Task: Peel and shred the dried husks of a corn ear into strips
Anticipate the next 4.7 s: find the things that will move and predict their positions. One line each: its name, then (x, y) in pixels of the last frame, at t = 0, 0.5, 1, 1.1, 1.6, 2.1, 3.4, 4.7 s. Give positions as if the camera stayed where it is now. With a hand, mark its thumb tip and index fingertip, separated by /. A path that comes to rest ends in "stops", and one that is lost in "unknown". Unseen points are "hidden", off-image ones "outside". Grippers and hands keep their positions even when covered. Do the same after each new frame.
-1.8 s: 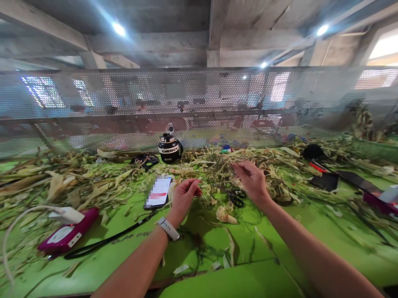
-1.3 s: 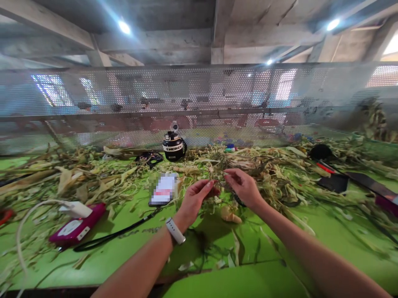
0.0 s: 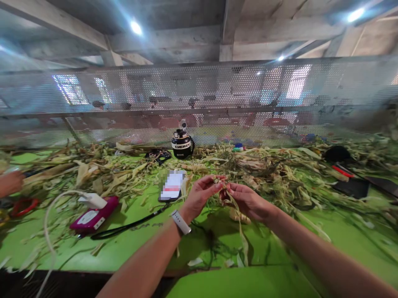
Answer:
thin husk strip: (229, 195) (229, 199) (235, 188) (236, 186) (219, 215) (210, 169) hidden hidden
left hand: (222, 185)/(223, 178) (223, 187)/(216, 183) (206, 172)/(207, 173) (205, 172)/(205, 175) (203, 170)/(204, 174) (202, 169)/(203, 176) (216, 180)/(216, 184) (224, 199)/(221, 189)
right hand: (229, 193)/(224, 192) (228, 194)/(224, 193) (235, 180)/(235, 184) (237, 178)/(237, 181) (230, 215)/(230, 216) (214, 165)/(215, 166) (240, 176)/(241, 171) (247, 178)/(249, 173)

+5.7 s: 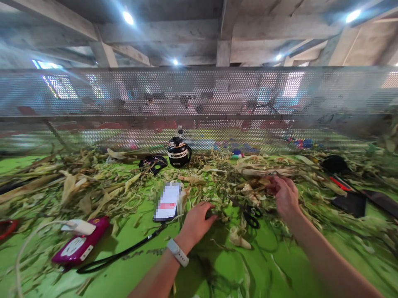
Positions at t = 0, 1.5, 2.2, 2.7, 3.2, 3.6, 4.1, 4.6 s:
dried corn husk bundle with stalk: (261, 171) (261, 171) (263, 177) (264, 159) (297, 163) (328, 155) (333, 170) (338, 174)
tangled clump of husk scraps: hidden hidden hidden hidden hidden hidden (264, 181) (258, 162)
left hand: (216, 217)/(216, 209) (214, 212)/(217, 206) (217, 217)/(219, 201) (200, 190)/(198, 182) (202, 215)/(208, 211) (216, 170)/(219, 166) (256, 181)/(257, 170) (251, 162)/(250, 161)
right hand: (273, 176)/(276, 178) (261, 180)/(265, 182) (253, 181)/(253, 173) (270, 164)/(270, 164) (311, 168)/(309, 164) (350, 163)/(345, 158) (356, 181)/(347, 175) (358, 186)/(352, 178)

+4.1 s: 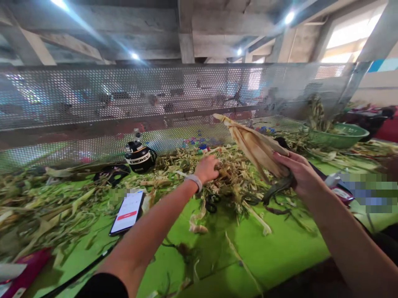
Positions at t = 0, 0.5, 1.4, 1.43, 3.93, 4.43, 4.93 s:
dried corn husk bundle with stalk: (258, 150) (263, 152) (265, 155) (264, 155) (171, 226) (174, 222) (181, 197)
tangled clump of husk scraps: (223, 169) (216, 153) (213, 134) (213, 134) hidden hidden hidden
left hand: (215, 170)/(216, 160) (209, 154)/(210, 153) unknown
right hand: (270, 156)/(268, 152) (275, 159)/(273, 154) (276, 161)/(274, 158) (274, 161)/(273, 158) (178, 224)/(170, 213) (176, 217)/(169, 216) (185, 188)/(185, 192)

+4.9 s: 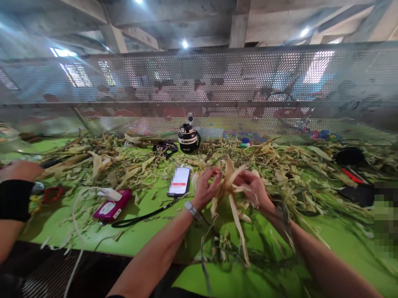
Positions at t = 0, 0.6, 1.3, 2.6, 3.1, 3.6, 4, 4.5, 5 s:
dried corn husk bundle with stalk: (228, 184) (226, 182) (228, 193) (225, 190) (227, 191) (216, 201) (226, 202) (231, 212) (245, 206)
left hand: (221, 176)/(222, 172) (222, 173)/(224, 176) (230, 190)/(228, 172) (228, 180)/(232, 189) (227, 180)/(226, 194) (222, 175)/(226, 181) (233, 186)/(232, 189) (240, 196)/(233, 172) (237, 187)/(232, 174)
right hand: (235, 177)/(234, 181) (230, 182)/(232, 180) (236, 182)/(232, 183) (239, 181)/(237, 172) (233, 181)/(232, 182) (222, 204)/(221, 204) (228, 186)/(227, 180) (250, 165)/(246, 168) (257, 161)/(261, 162)

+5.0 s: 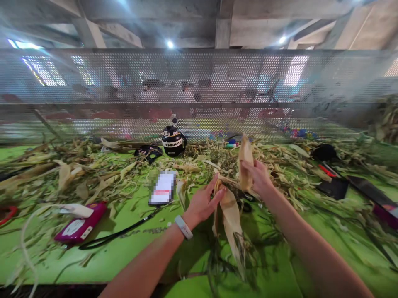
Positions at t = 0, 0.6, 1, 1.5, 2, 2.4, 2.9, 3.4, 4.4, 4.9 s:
dried corn husk bundle with stalk: (229, 211) (217, 224) stops
broad dried husk leaf: (246, 164) (214, 183) (215, 184) (214, 180) (216, 186) (215, 189) (215, 190) (216, 193) (215, 186) (214, 189)
left hand: (223, 190)/(218, 176) (213, 180)/(208, 185) (219, 191)/(217, 185) (213, 185)/(212, 181) (214, 187)/(212, 189) (213, 190)/(212, 192) (212, 192)/(214, 194) (210, 190)/(209, 196) (211, 189)/(211, 194) (213, 197)/(211, 198)
right hand: (242, 162)/(246, 163) (221, 178)/(220, 180) (220, 178)/(222, 182) (219, 179)/(222, 183) (214, 188)/(216, 187) (214, 192)/(214, 191) (215, 193)/(215, 195) unknown

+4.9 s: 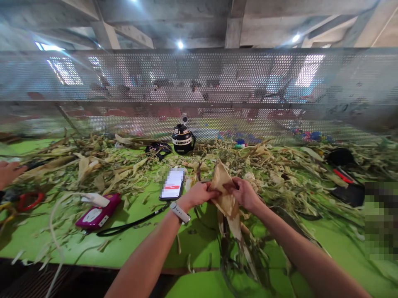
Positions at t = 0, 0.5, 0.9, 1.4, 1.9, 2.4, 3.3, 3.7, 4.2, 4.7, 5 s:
broad dried husk leaf: (223, 188) (209, 191) (203, 174) (223, 190) (224, 191) (223, 191) (227, 193) (224, 191) (209, 179) (209, 176) (209, 176)
torn half of husk leaf: hidden (245, 178) (255, 174) (246, 176) (246, 176) (246, 176) (246, 176) (246, 176) (250, 186) (226, 180) (226, 183)
left hand: (222, 196)/(220, 197) (208, 186)/(207, 192) (209, 178)/(207, 180) (228, 198)/(224, 192) (225, 192)/(220, 194) (222, 193)/(220, 198) (223, 189)/(218, 193) (224, 187)/(221, 195) (214, 183)/(209, 189) (235, 195)/(228, 195) (231, 192)/(230, 197)
right hand: (224, 186)/(226, 190) (250, 173)/(248, 171) (252, 171)/(255, 174) (222, 188)/(227, 195) (223, 191)/(228, 196) (227, 191)/(231, 197) (232, 186)/(237, 188) (219, 195)/(226, 190) (249, 176)/(263, 185) (233, 186)/(238, 191) (227, 186)/(233, 190)

